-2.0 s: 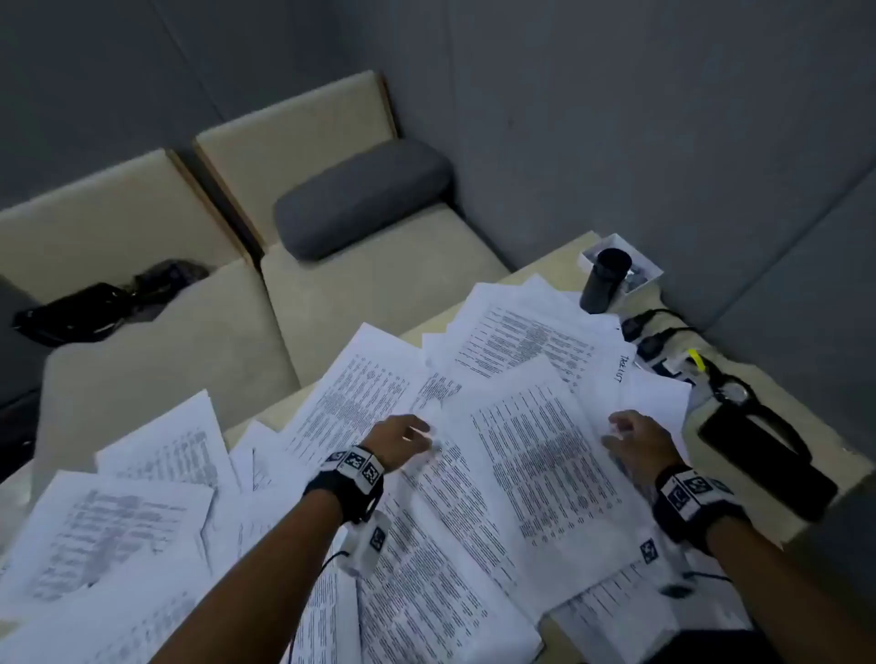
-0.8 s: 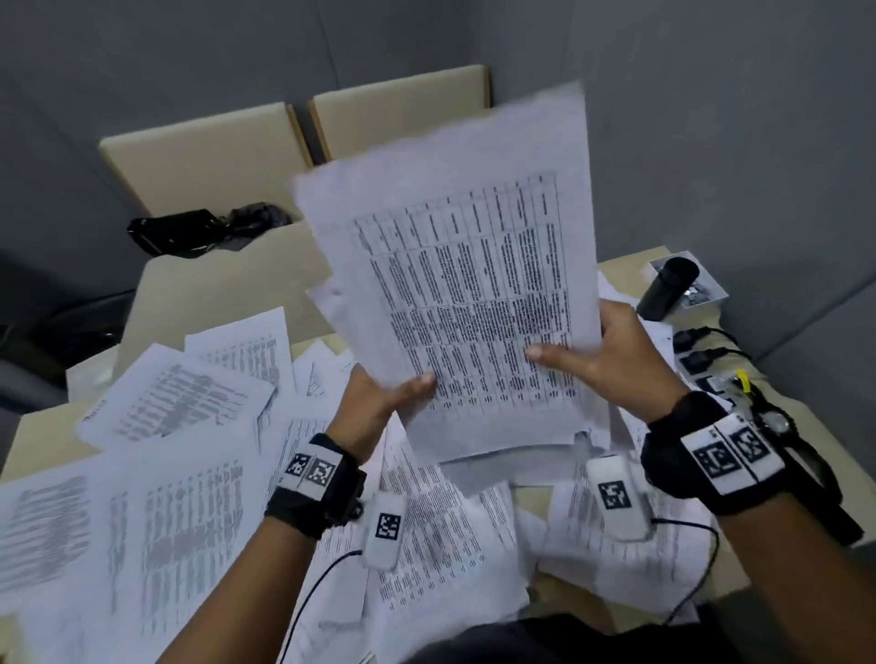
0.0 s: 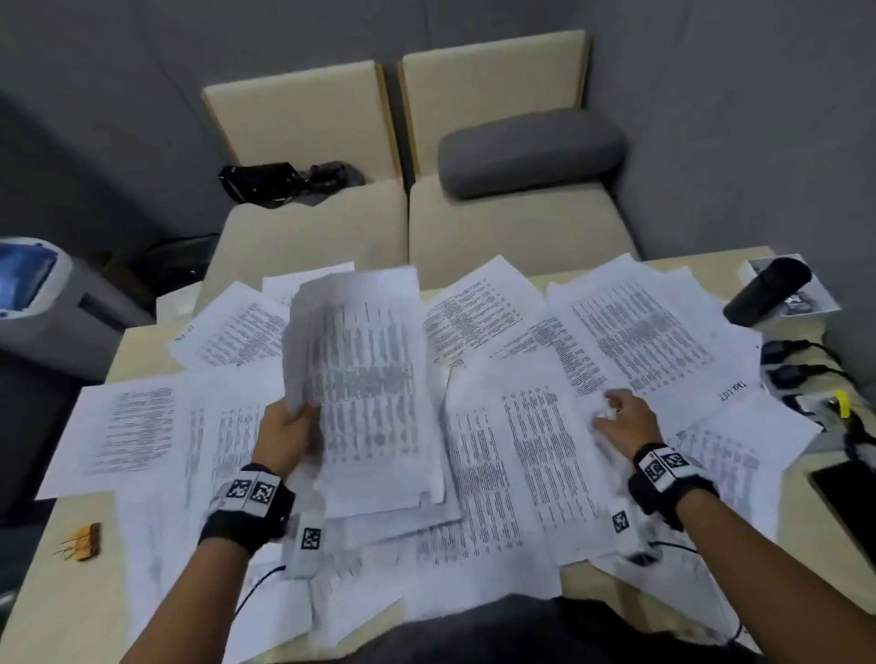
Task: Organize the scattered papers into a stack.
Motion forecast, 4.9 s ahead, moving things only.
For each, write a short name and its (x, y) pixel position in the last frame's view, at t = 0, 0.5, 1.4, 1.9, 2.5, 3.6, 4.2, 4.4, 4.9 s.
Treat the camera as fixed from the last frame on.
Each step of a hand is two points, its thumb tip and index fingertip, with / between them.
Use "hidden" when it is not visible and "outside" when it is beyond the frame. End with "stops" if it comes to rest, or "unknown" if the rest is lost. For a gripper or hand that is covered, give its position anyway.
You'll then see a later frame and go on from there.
stack of printed papers: (367, 390) (367, 475) (416, 376) (416, 379) (408, 351) (406, 370) (367, 384) (292, 448) (281, 528)
bunch of printed sheets: hidden hidden hidden (297, 522) (297, 522) (297, 522) (297, 522) (297, 522) (217, 525)
left hand: (312, 409)/(314, 421) (314, 477)/(315, 490) (365, 375)/(365, 354) (360, 391)/(361, 368) (358, 351)/(348, 328) (344, 389)/(349, 401) (304, 403)/(311, 407) (230, 440)/(228, 458) (233, 525)/(234, 540)
right hand: (594, 423)/(602, 398) (476, 473)/(497, 437) (451, 412)/(479, 368) (447, 394)/(462, 377) (434, 361)/(460, 347) (437, 420)/(438, 424) (465, 431)/(458, 411) (482, 452)/(485, 429) (398, 500)/(425, 478)

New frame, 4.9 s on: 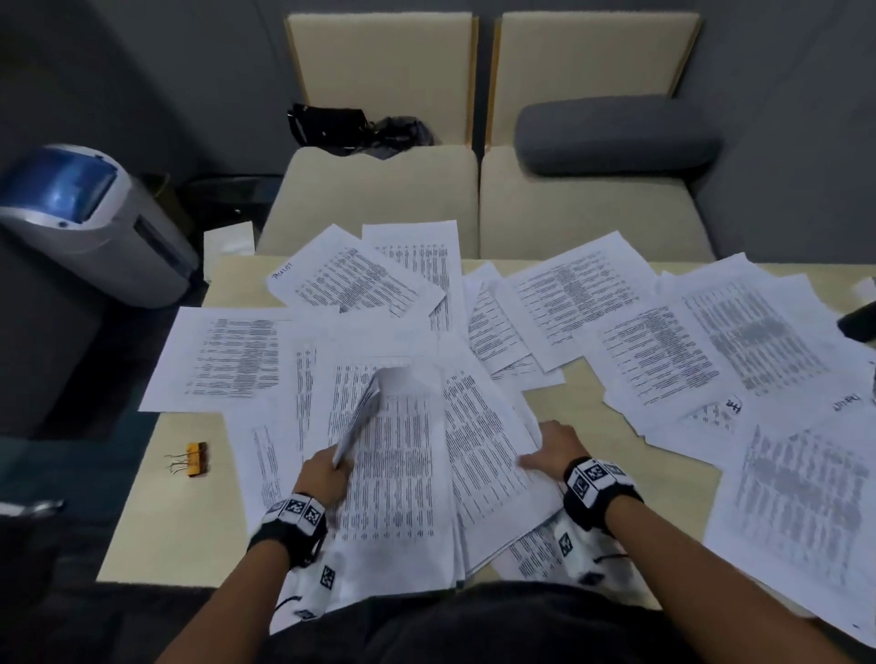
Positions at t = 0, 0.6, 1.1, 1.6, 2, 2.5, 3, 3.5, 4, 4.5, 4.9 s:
stack of printed papers: (390, 472) (406, 407) (501, 386) (544, 264) (549, 347) (605, 363) (564, 404) (547, 416) (545, 416) (551, 414) (551, 410)
bunch of printed sheets: (486, 452) (583, 317) (538, 374) hidden hidden hidden hidden hidden hidden hidden hidden
printed table sheets: (797, 513) (797, 513) (797, 513) (797, 513) (797, 513) (797, 513) (785, 503) (762, 470) outside (865, 227) (707, 328)
left hand: (345, 463)/(346, 477) (366, 391)/(358, 399) (432, 336)/(464, 345) (504, 321)/(493, 286) (504, 336)/(499, 303) (559, 335)/(546, 347) (531, 368)/(526, 374) (519, 387)/(506, 388) (517, 382)/(503, 382) (517, 382)/(514, 387) (517, 383)/(510, 390)
right hand: (512, 461)/(534, 444) (655, 369)/(662, 339) (560, 391)/(566, 369) (594, 328)/(605, 297) (586, 343)/(595, 314) (629, 363)/(644, 345) (831, 499)/outside (831, 494)/(853, 501) outside outside (744, 323)/(770, 324)

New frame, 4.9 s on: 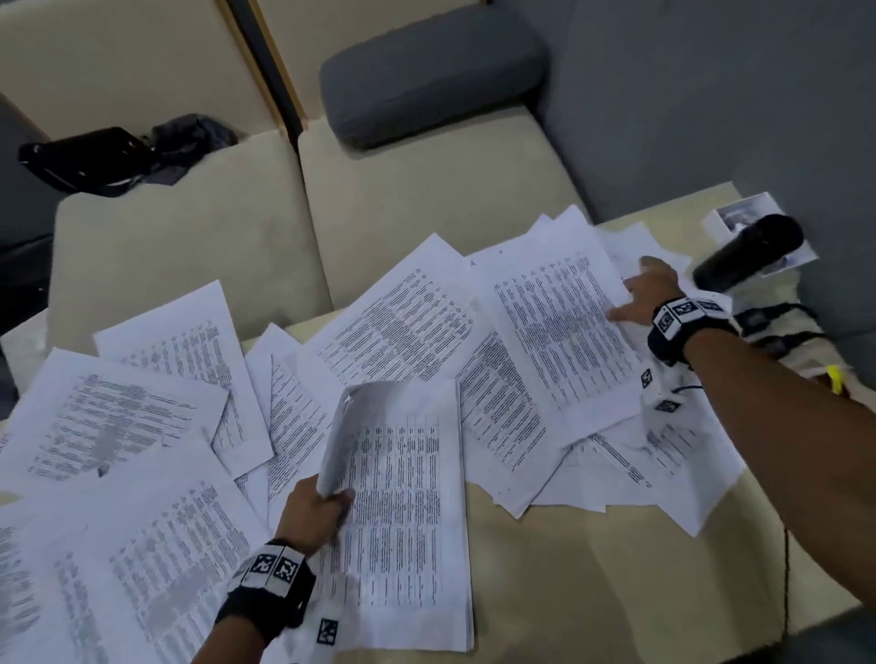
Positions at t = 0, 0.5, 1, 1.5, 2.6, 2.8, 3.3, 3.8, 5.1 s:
stack of printed papers: (400, 513) (348, 414) (444, 391) (422, 412) (398, 470) (369, 477) (423, 509) (393, 493) (260, 567)
printed table sheets: (564, 322) (587, 361) (617, 388) (604, 418) (548, 415) (542, 423) (436, 481) hidden hidden
left hand: (351, 494)/(341, 512) (299, 397)/(291, 408) (417, 348)/(404, 348) (373, 396)/(370, 402) (349, 441)/(351, 444) (314, 456)/(312, 460) (348, 533)/(352, 524) (350, 542)/(337, 522) (225, 490)/(173, 469)
right hand: (596, 314)/(626, 301) (637, 353)/(659, 320) (619, 441)/(660, 444) (655, 467)/(665, 454) (570, 461)/(587, 436) (574, 463)/(626, 386) (475, 517)/(497, 458) (416, 548)/(452, 458) (643, 382)/(634, 366)

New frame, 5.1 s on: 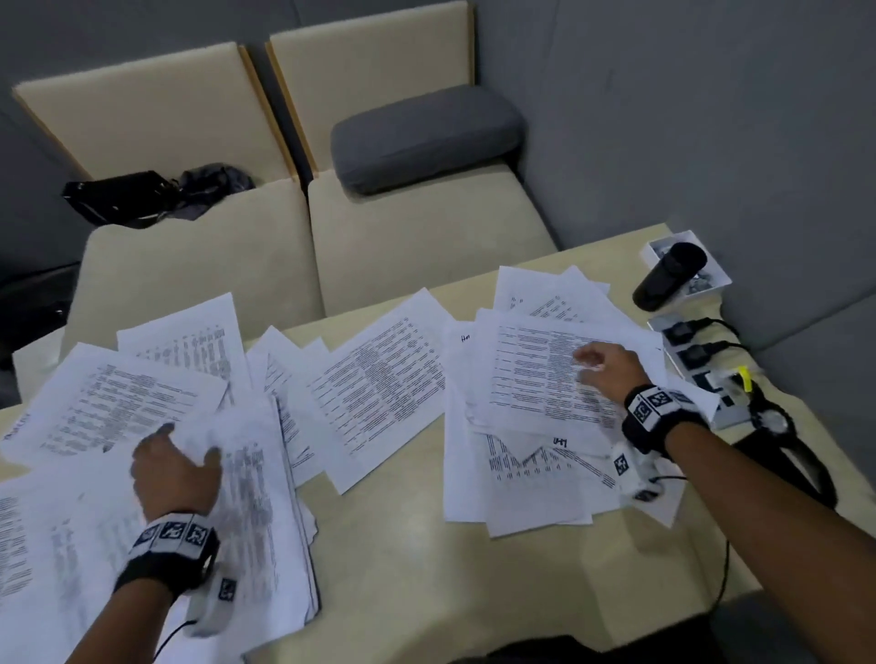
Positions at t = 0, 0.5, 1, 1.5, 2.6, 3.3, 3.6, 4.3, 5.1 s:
stack of printed papers: (239, 527) (216, 522) stops
stack of printed papers: (561, 381) (555, 377) (545, 374) (521, 364) (476, 370) (427, 418) (377, 424) (427, 455) (380, 464)
printed sheets marked HR: hidden hidden hidden hidden (573, 423) (537, 447) (523, 452) (538, 438) (549, 420)
left hand: (216, 456)/(173, 436) (472, 422)/(476, 422) (465, 418)/(470, 419) (418, 423)/(424, 420) (423, 386)/(419, 384) (373, 443)/(369, 433) (331, 466)/(327, 453) (375, 479)/(374, 466) (332, 493)/(324, 483)
right hand: (582, 377)/(575, 363) (553, 384)/(570, 326) (545, 357)/(523, 316) (537, 336)/(544, 296) (587, 422)/(610, 377) (530, 439)/(547, 383) (544, 448)/(562, 402) (572, 465)/(586, 446) (585, 420)/(595, 404)

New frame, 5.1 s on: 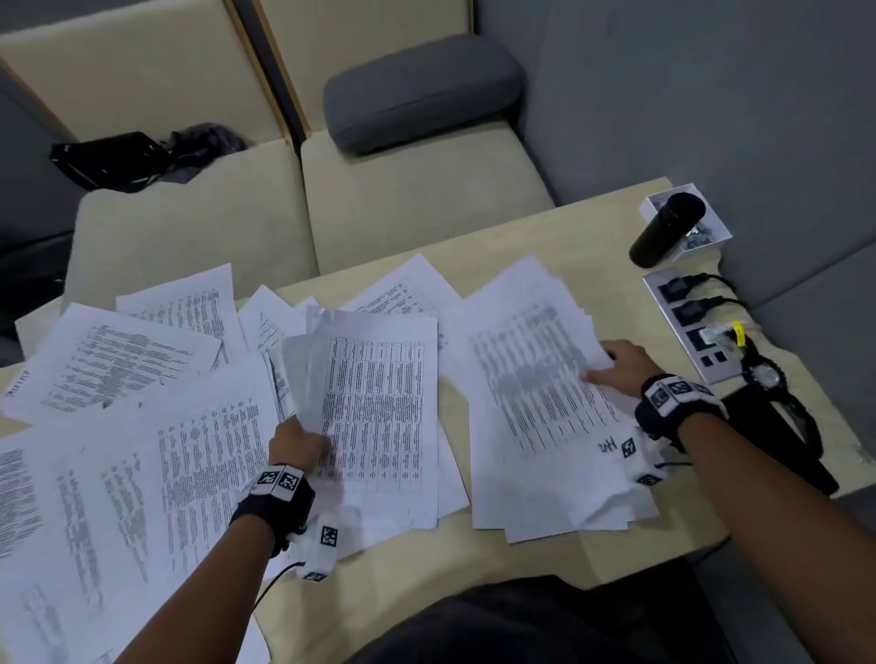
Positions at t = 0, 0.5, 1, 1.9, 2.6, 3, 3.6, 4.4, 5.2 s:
stack of printed papers: (372, 418) (363, 427) (396, 411) (365, 361) (374, 430) (384, 441) (385, 448) (366, 434) (376, 454)
printed sheets marked HR: (541, 376) (483, 363) (397, 418) hidden hidden hidden hidden hidden hidden
printed sheet marked HR: hidden (557, 400) (557, 400) (557, 400) (543, 399) (538, 386) (437, 422) hidden hidden
printed table sheet: hidden hidden hidden hidden hidden hidden (571, 387) (562, 435) (465, 413)
left hand: (327, 445)/(319, 437) (350, 432)/(344, 431) (362, 409)/(346, 405) (312, 361)/(298, 343) (329, 416)/(317, 414) (343, 441)/(326, 435) (362, 399)/(363, 411) (319, 420)/(310, 422) (342, 407)/(351, 430)
right hand: (576, 375)/(587, 360) (502, 391)/(515, 374) (443, 406)/(464, 366) (396, 334)/(407, 309) (552, 413)/(624, 394) (544, 388)/(564, 369) (453, 419)/(479, 380) (570, 425)/(621, 371) (483, 378)/(507, 349)

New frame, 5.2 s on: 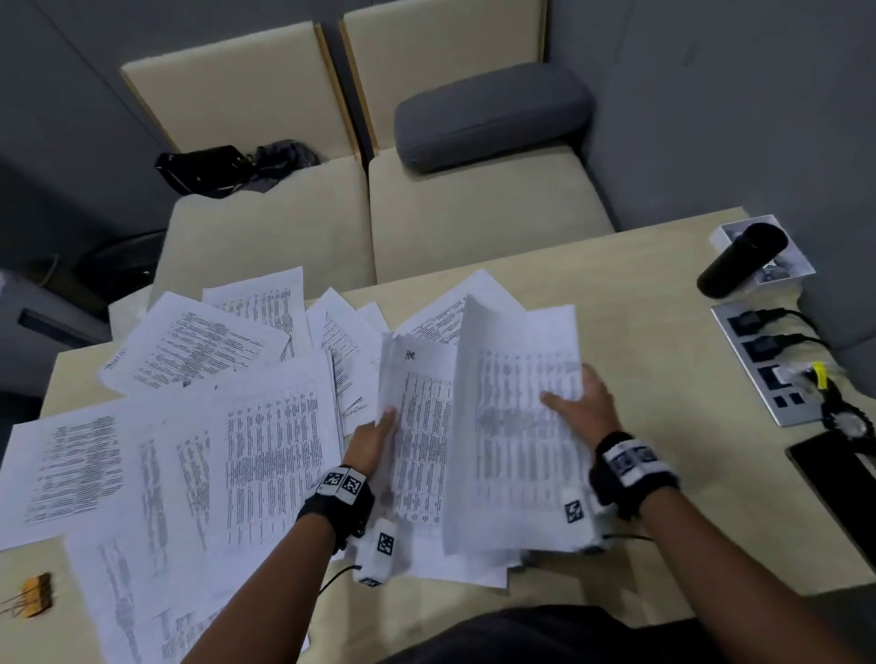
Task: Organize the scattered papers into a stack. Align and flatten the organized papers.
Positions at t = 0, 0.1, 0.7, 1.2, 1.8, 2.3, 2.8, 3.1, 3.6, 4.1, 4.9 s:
stack of printed papers: (274, 463) (274, 463) (274, 463) (274, 463) (274, 463) (274, 463) (274, 463) (274, 463) (274, 463) (275, 471) (258, 449)
stack of printed papers: (424, 459) (461, 462) (327, 437) (408, 458) (401, 493) (446, 390) (440, 363) (447, 342) (554, 386) (578, 395) (578, 395)
printed table sheet: (517, 427) (474, 458) hidden hidden hidden hidden hidden hidden hidden hidden hidden
printed table sheet: (458, 312) (458, 312) (485, 406) (538, 421) (439, 458) hidden hidden hidden hidden hidden hidden
left hand: (396, 409)/(401, 432) (415, 408)/(412, 426) (277, 435)/(265, 439) (361, 444)/(350, 441) (374, 422)/(375, 432) (399, 412)/(391, 400) (389, 363)/(370, 334) (405, 360)/(396, 352) (396, 424)/(393, 424) (245, 485)/(211, 473) (248, 468)/(231, 453)
right hand: (537, 395)/(563, 368) (499, 424)/(519, 401) (557, 417)/(564, 407) (569, 430)/(626, 401) (498, 410)/(525, 378) (473, 392)/(485, 356) (468, 360)/(477, 331) (472, 369)/(480, 356) (585, 388)/(615, 355) (381, 466)/(391, 431) (334, 424)/(349, 432)

